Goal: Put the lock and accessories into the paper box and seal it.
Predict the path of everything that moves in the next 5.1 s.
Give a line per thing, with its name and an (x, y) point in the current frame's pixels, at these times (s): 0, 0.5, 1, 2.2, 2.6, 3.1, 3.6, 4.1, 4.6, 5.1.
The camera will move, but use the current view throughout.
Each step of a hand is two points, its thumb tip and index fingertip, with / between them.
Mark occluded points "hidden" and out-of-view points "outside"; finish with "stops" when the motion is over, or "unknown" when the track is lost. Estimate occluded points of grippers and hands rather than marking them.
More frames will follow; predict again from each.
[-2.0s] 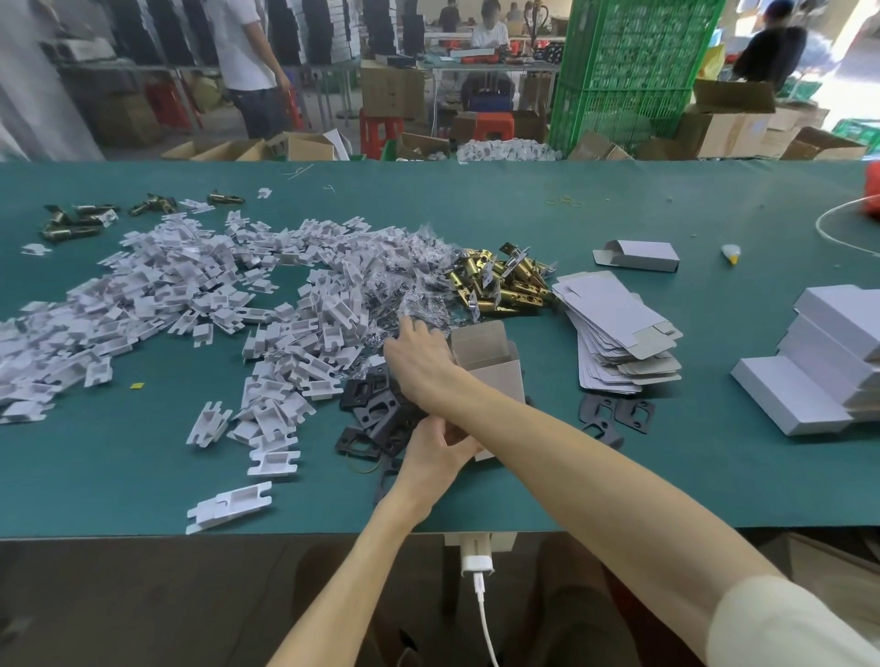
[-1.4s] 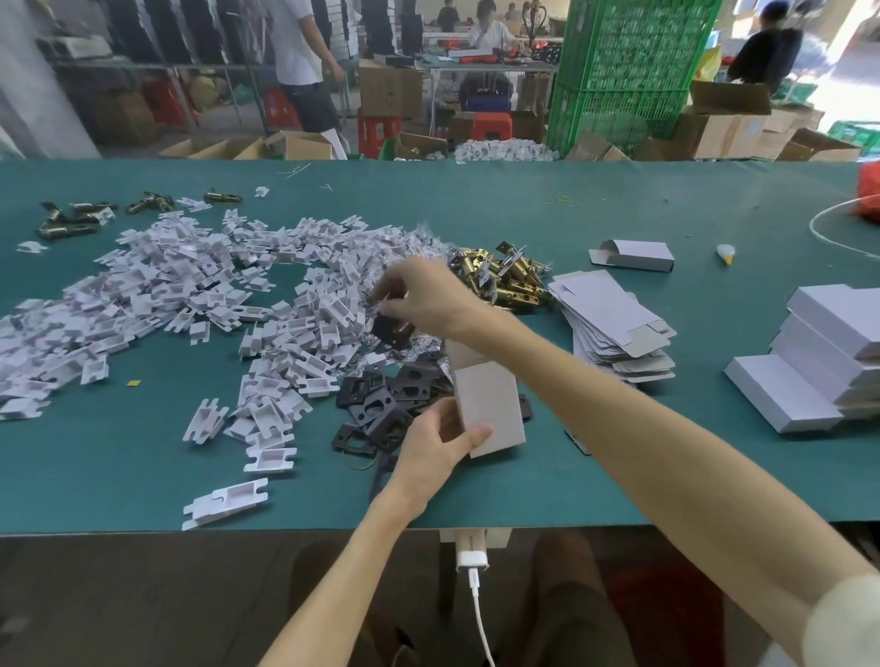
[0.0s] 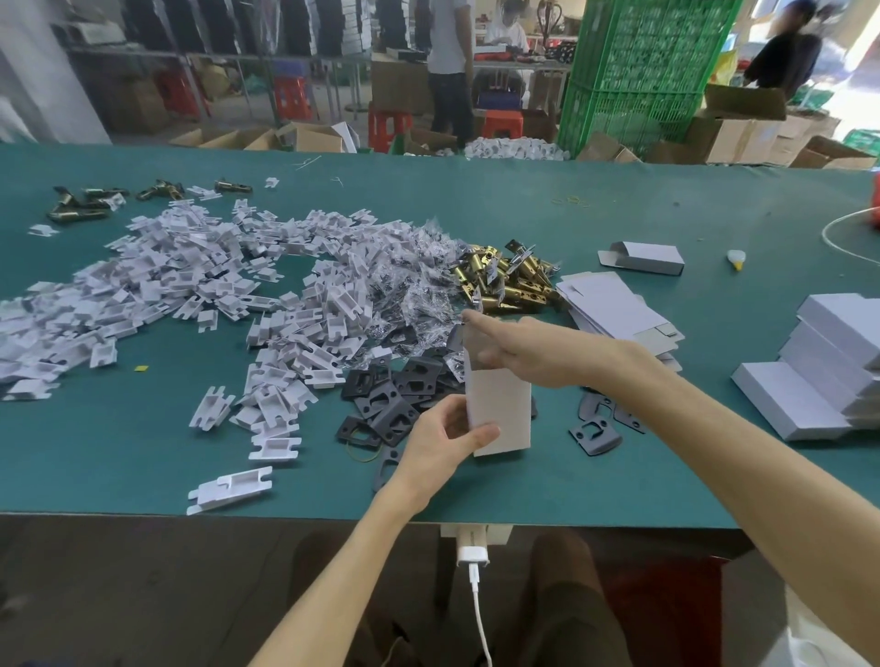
white paper box: (499, 403) (483, 394) (450, 381) (470, 392) (470, 393) (471, 395) (479, 419) (485, 450) (486, 453) (490, 458)
left hand: (499, 425)/(485, 400) (483, 413)/(470, 393) (454, 395)/(444, 382) (471, 402)/(460, 392) (472, 403)/(461, 392) (473, 403)/(462, 393) (466, 396)/(447, 354) (470, 400)/(481, 397) (471, 403)/(480, 389) (471, 403)/(486, 395)
right hand: (477, 353)/(462, 304) (484, 339)/(477, 328) (468, 355)/(471, 358) (471, 316)/(471, 310) (471, 332)/(474, 334) (482, 337)/(486, 352) (496, 387)/(491, 360) (502, 406)/(488, 403) stops

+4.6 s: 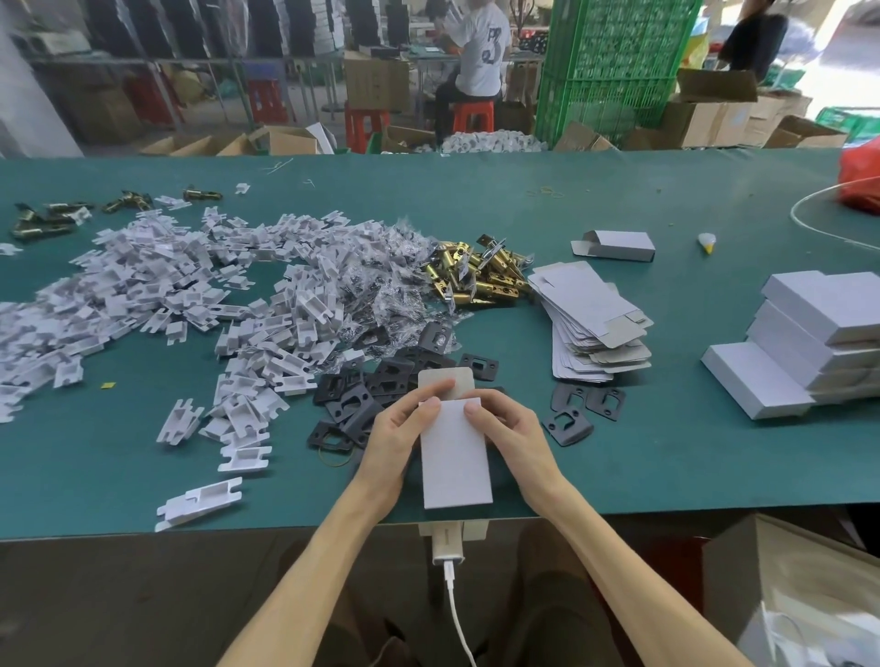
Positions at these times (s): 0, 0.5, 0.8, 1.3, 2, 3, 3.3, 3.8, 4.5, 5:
white paper box: (455, 450) (459, 455) (455, 452) (475, 424) (465, 427) (471, 424) (471, 425) (479, 422) (475, 423) (470, 424)
left hand: (439, 402)/(449, 387) (439, 401)/(454, 392) (435, 398)/(428, 358) (451, 376)/(458, 369) (435, 375)/(451, 375) (438, 379)/(454, 367) (437, 384)/(452, 367) (448, 374)/(460, 365) (444, 379)/(459, 371) (439, 371)/(458, 376)
right hand: (468, 404)/(458, 403) (465, 406)/(454, 405) (452, 409)/(468, 393) (484, 396)/(473, 378) (477, 405)/(466, 383) (485, 397)/(472, 380) (481, 398)/(469, 381) (486, 395)/(474, 378) (482, 396)/(472, 378) (479, 399)/(469, 378)

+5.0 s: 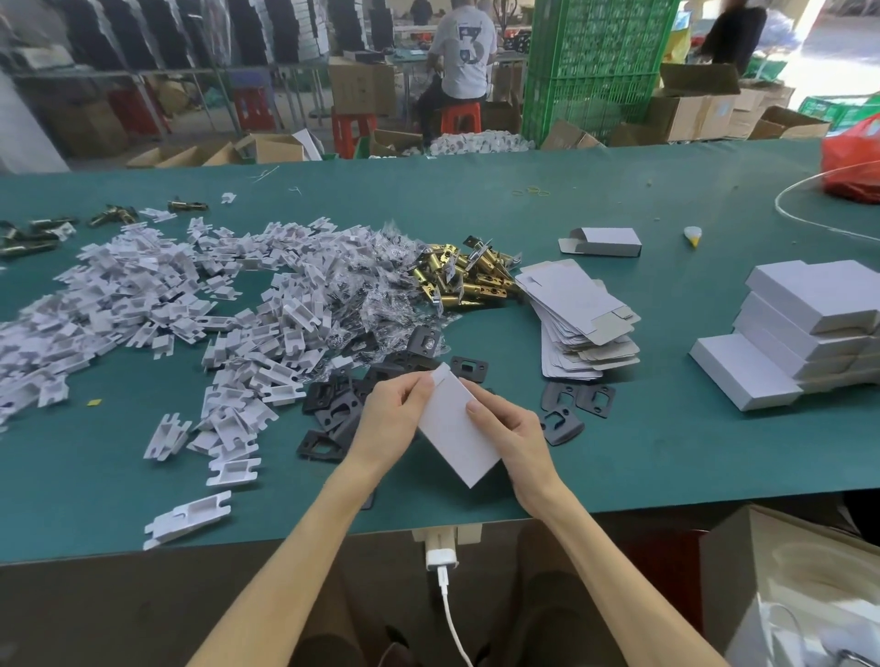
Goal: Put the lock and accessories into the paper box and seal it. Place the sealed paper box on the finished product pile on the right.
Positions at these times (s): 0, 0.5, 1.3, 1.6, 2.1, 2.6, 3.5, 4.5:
white paper box: (458, 428) (458, 430) (465, 429) (462, 431) (485, 414) (740, 346) (752, 353) (752, 353)
white paper box: (571, 296) (571, 296) (571, 296) (571, 296) (571, 296) (571, 296) (574, 297) (438, 403)
left hand: (427, 375)/(447, 379) (421, 375)/(438, 367) (440, 395)/(447, 365) (435, 393)/(445, 367) (444, 381)/(460, 370) (463, 422)/(483, 410) (453, 427)/(479, 415) (435, 401)/(457, 371)
right hand: (467, 402)/(456, 381) (468, 400)/(457, 381) (473, 399)/(463, 380) (470, 400)/(458, 384) (466, 433)/(482, 379) (719, 356)/(751, 338) (553, 337)/(573, 319) (487, 409)/(471, 404)

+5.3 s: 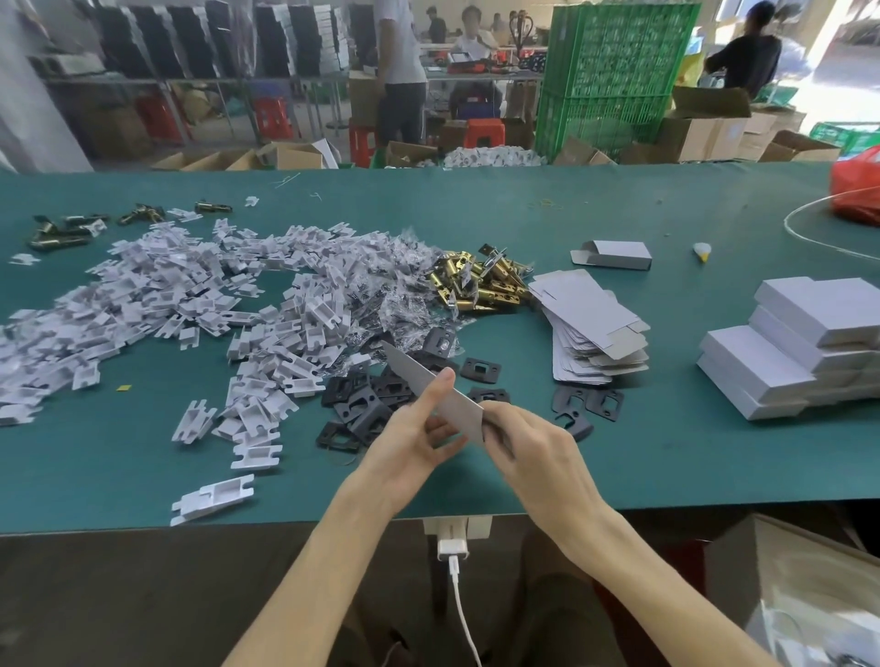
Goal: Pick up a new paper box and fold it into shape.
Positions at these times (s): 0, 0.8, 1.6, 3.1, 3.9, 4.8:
white paper box: (443, 399) (462, 430) (465, 433) (474, 446) (476, 428) (502, 389)
left hand: (454, 378)/(462, 402) (449, 409)/(452, 410) (447, 388)/(451, 371) (445, 398)/(453, 382) (450, 377)/(453, 372) (456, 405)/(465, 390)
right hand: (488, 428)/(480, 414) (481, 412)/(477, 418) (474, 404)/(480, 377) (484, 399)/(484, 378) (511, 381)/(490, 384) (510, 392)/(508, 381)

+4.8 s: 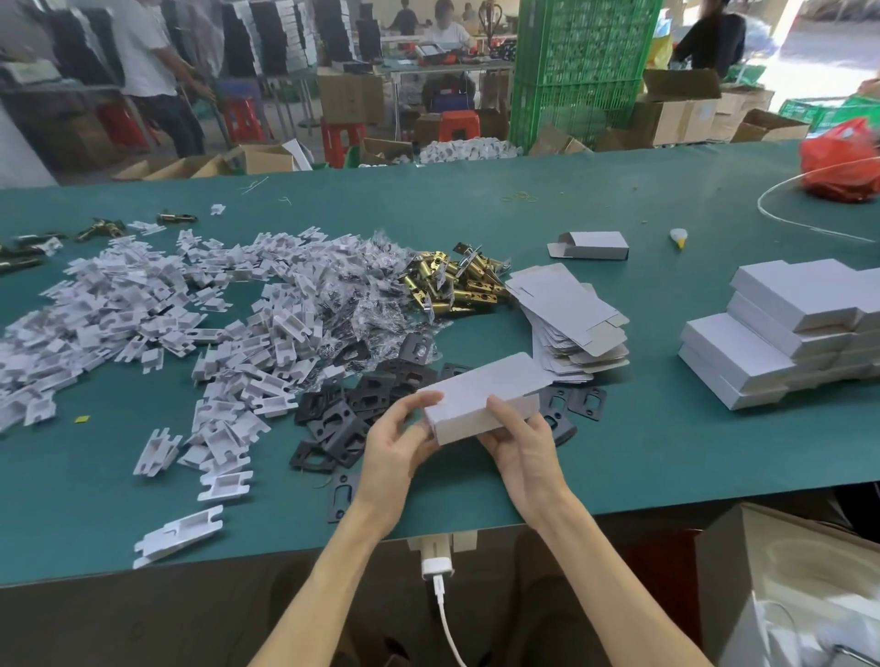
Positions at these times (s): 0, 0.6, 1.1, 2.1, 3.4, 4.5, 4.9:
white paper box: (478, 400) (456, 416) (457, 419) (458, 422) (447, 415) (432, 387) (394, 403)
left hand: (434, 417)/(442, 401) (390, 401)/(399, 384) (396, 403)/(399, 383) (394, 406)/(407, 383) (393, 405)/(397, 382) (390, 388)/(431, 377) (405, 398)/(409, 395)
right hand: (489, 400)/(487, 387) (461, 423)/(477, 403) (459, 431)/(471, 412) (454, 431)/(472, 413) (430, 444)/(436, 411) (411, 443)/(461, 346) (426, 425)/(434, 366)

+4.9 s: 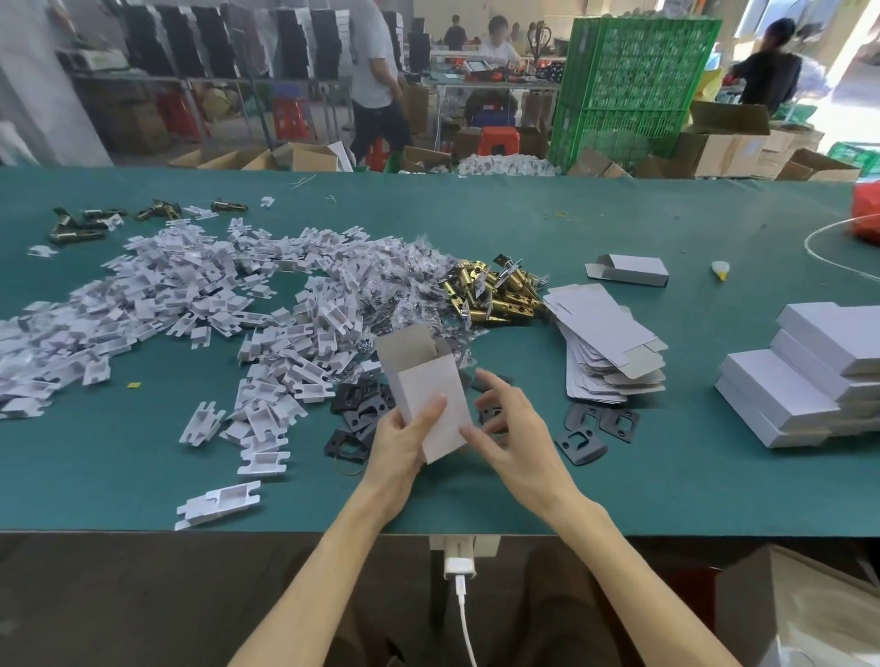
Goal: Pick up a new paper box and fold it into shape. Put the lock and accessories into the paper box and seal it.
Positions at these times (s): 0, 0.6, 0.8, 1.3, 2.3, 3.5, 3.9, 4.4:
white paper box: (432, 402) (444, 404) (445, 403) (452, 401) (465, 422) (463, 415) (446, 404) (452, 406)
brass door latch: hidden (510, 302) (506, 302) (495, 315) (453, 369) hidden hidden hidden
left hand: (444, 398)/(445, 396) (458, 399)/(451, 399) (456, 399)/(451, 399) (471, 412)/(457, 397) (484, 434)/(467, 406) (481, 430)/(467, 406) (460, 410)/(449, 400) (468, 414)/(454, 399)
right hand: (462, 426)/(475, 370) (512, 329)/(507, 298) (520, 329)/(516, 308) (497, 313)/(508, 332) (432, 371)/(461, 364) (468, 279)/(468, 287) (440, 332)/(424, 300) (446, 305)/(443, 308)

